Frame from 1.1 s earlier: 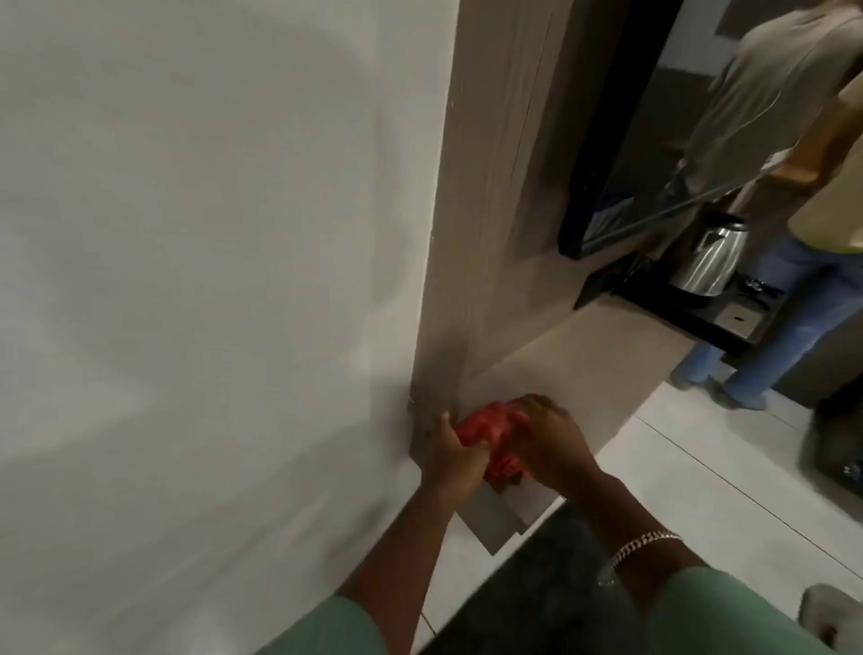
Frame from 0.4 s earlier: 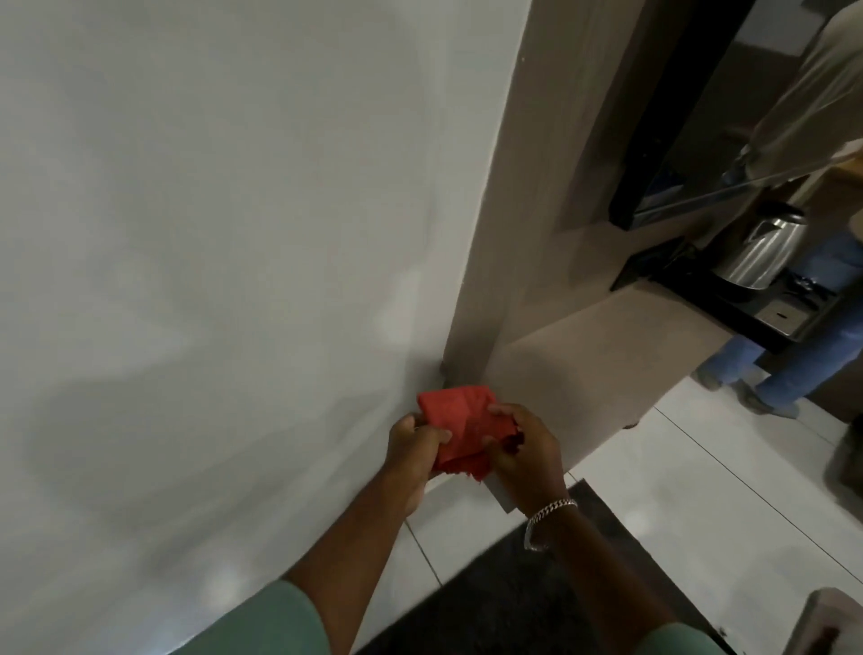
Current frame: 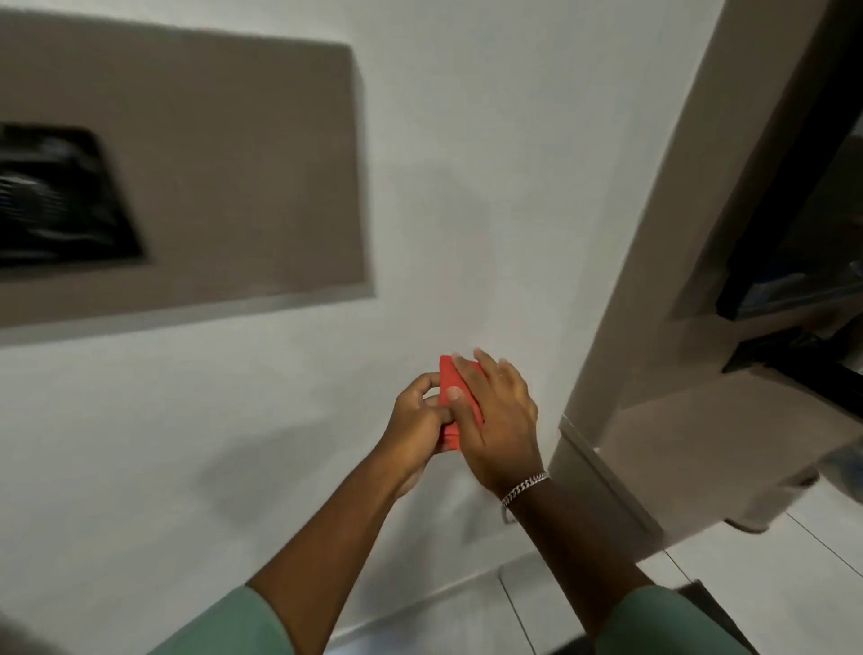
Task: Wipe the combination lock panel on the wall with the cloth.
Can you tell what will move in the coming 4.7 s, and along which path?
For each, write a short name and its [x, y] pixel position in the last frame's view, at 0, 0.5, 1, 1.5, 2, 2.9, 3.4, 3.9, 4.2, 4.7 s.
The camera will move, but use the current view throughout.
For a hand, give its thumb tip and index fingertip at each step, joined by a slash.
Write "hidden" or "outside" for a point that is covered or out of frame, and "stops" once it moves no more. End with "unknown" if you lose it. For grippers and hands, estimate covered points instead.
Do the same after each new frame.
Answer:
red cloth: [460, 400] [51, 245] [42, 186] [52, 181] [63, 182] [90, 206] [75, 259] [50, 233] [121, 256] outside
left hand: [443, 406]/[454, 378] outside outside outside outside outside outside outside outside outside
right hand: [450, 385]/[448, 348] [62, 281]/[24, 180] outside/[15, 116] [8, 173]/[44, 116] [19, 161]/[45, 99] [50, 187]/[91, 129] [40, 272]/[58, 202] [12, 244]/[16, 172] [105, 263]/[99, 203] outside

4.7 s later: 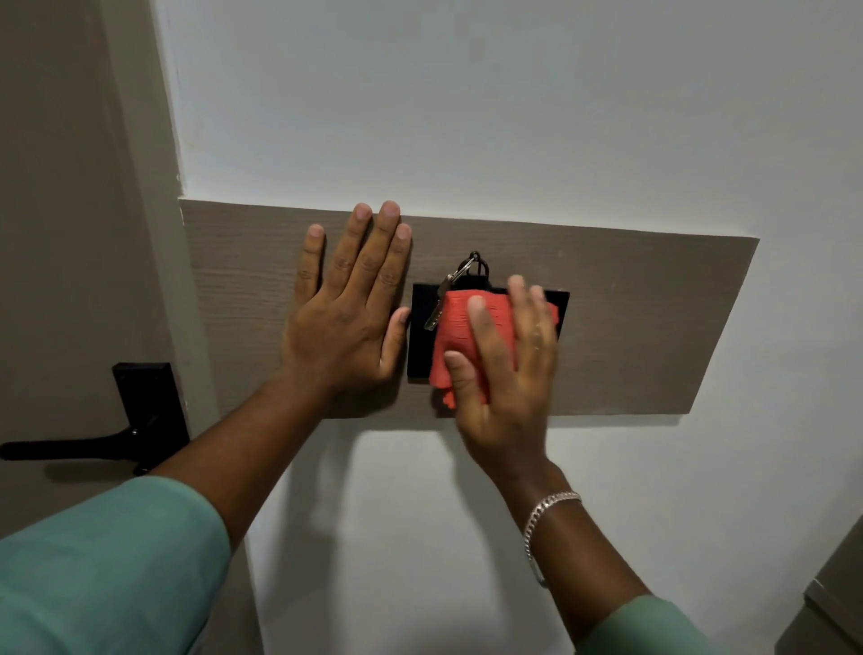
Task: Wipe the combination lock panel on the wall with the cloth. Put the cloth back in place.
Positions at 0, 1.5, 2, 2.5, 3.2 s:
red cloth: [485, 343] [497, 405] [502, 344] [680, 497] outside
left hand: [402, 301]/[394, 221] [400, 302]/[392, 221] [399, 304]/[392, 224] [738, 520]/[689, 469] outside
right hand: [458, 345]/[485, 290] [492, 399]/[518, 360] [458, 362]/[473, 308] [668, 528]/[728, 435] outside

